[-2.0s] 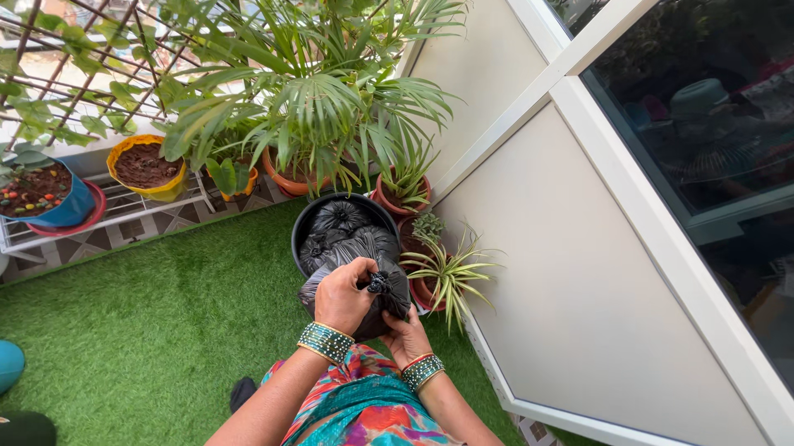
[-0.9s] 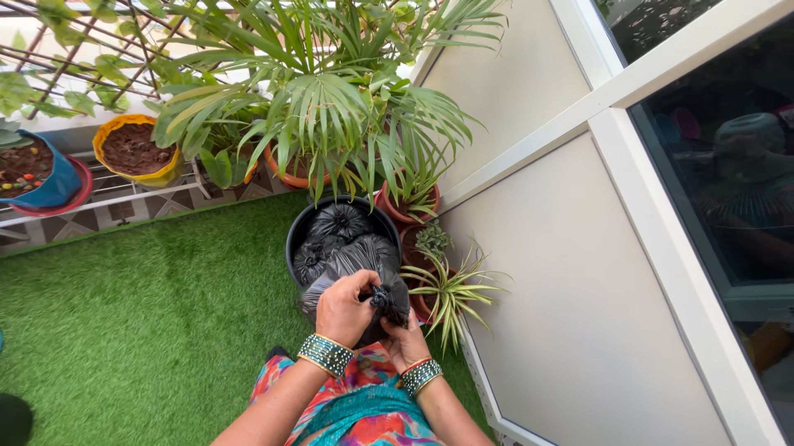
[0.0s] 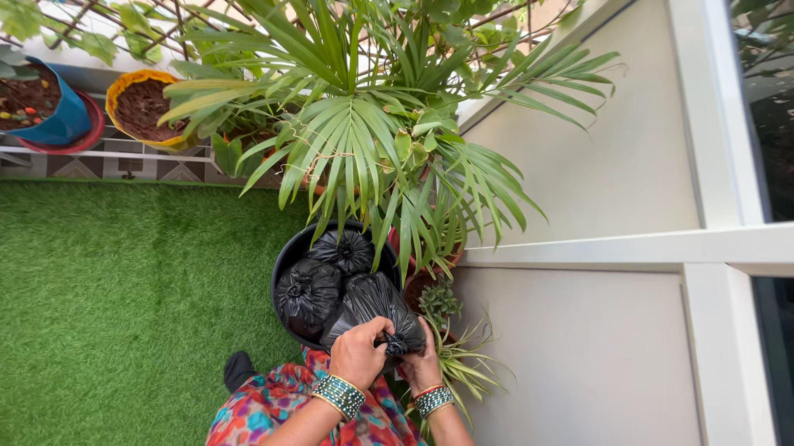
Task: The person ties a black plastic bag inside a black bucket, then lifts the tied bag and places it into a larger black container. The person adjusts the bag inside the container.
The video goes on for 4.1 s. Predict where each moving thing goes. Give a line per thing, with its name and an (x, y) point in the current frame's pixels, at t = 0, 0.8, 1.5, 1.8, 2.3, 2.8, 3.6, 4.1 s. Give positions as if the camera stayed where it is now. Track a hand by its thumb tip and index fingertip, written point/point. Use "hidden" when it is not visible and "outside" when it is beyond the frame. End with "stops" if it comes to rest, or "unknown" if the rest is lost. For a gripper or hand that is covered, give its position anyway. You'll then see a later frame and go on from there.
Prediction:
black tied plastic bag: (373, 313) (376, 265) (364, 267) (363, 268) (359, 270) (368, 269) (362, 260) (362, 260)
left hand: (386, 344)/(388, 329) (395, 287)/(391, 278) (390, 288)/(387, 276) (392, 291)/(390, 276) (373, 301)/(360, 271) (369, 320)/(365, 284) (350, 329)/(354, 306) (323, 356)/(331, 319)
right hand: (400, 356)/(419, 319) (420, 276)/(425, 248) (410, 267)/(405, 240) (406, 264)/(408, 237) (420, 269)/(420, 256) (392, 302)/(412, 274) (392, 296)/(411, 275) (366, 353)/(373, 323)

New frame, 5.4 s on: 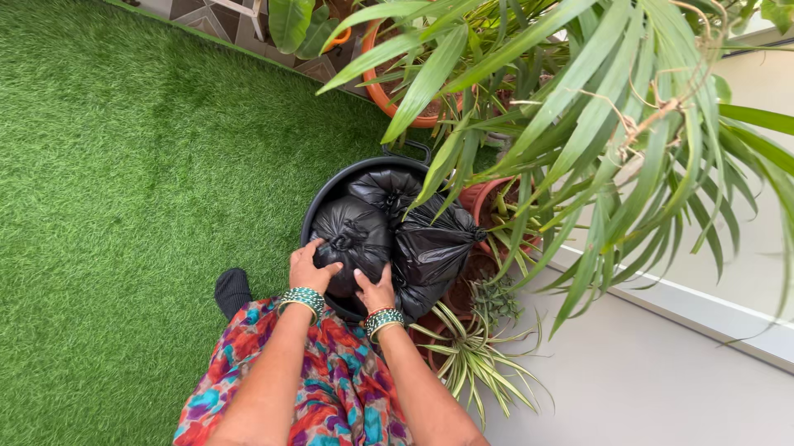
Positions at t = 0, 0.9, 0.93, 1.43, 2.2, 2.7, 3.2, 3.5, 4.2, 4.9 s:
black tied plastic bag: (433, 244) (433, 244) (433, 244) (433, 244) (433, 244) (449, 234) (445, 239) (447, 243) (454, 264) (457, 255)
left hand: (340, 267)/(320, 240) (352, 313)/(333, 304) (355, 311)/(336, 301) (367, 293)/(363, 294) (418, 280)/(405, 254) (449, 247)/(408, 216) (424, 248)/(403, 214) (413, 266)/(416, 237) (388, 264)/(380, 230) (385, 269)/(376, 236)
right hand: (357, 272)/(384, 257) (424, 305)/(453, 297) (424, 303)/(453, 294) (399, 294)/(414, 285) (462, 284)/(498, 267) (461, 251)/(492, 238) (453, 256)/(467, 245) (496, 272)/(522, 261) (409, 212)/(414, 200) (404, 208)/(403, 202)

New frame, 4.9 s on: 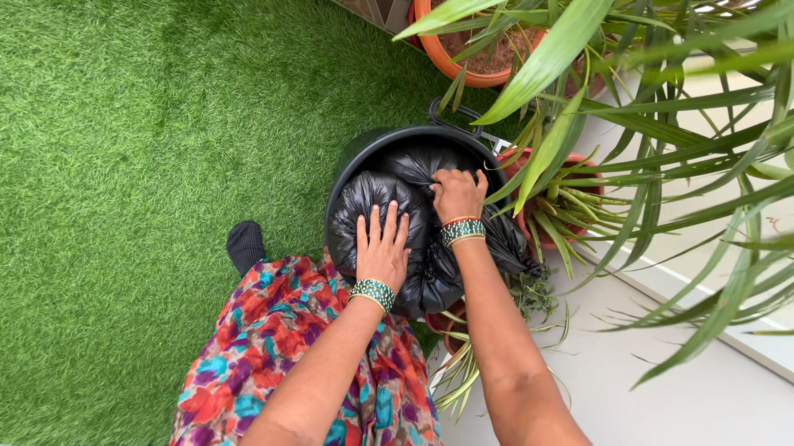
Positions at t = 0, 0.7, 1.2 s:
round black knotted bag: (376, 223) (415, 243) (415, 243)
left hand: (409, 249)/(404, 212) (384, 309)/(398, 275) (363, 331)/(355, 293)
right hand: (436, 186)/(436, 179) (396, 293)/(405, 265) (407, 316)/(419, 288)

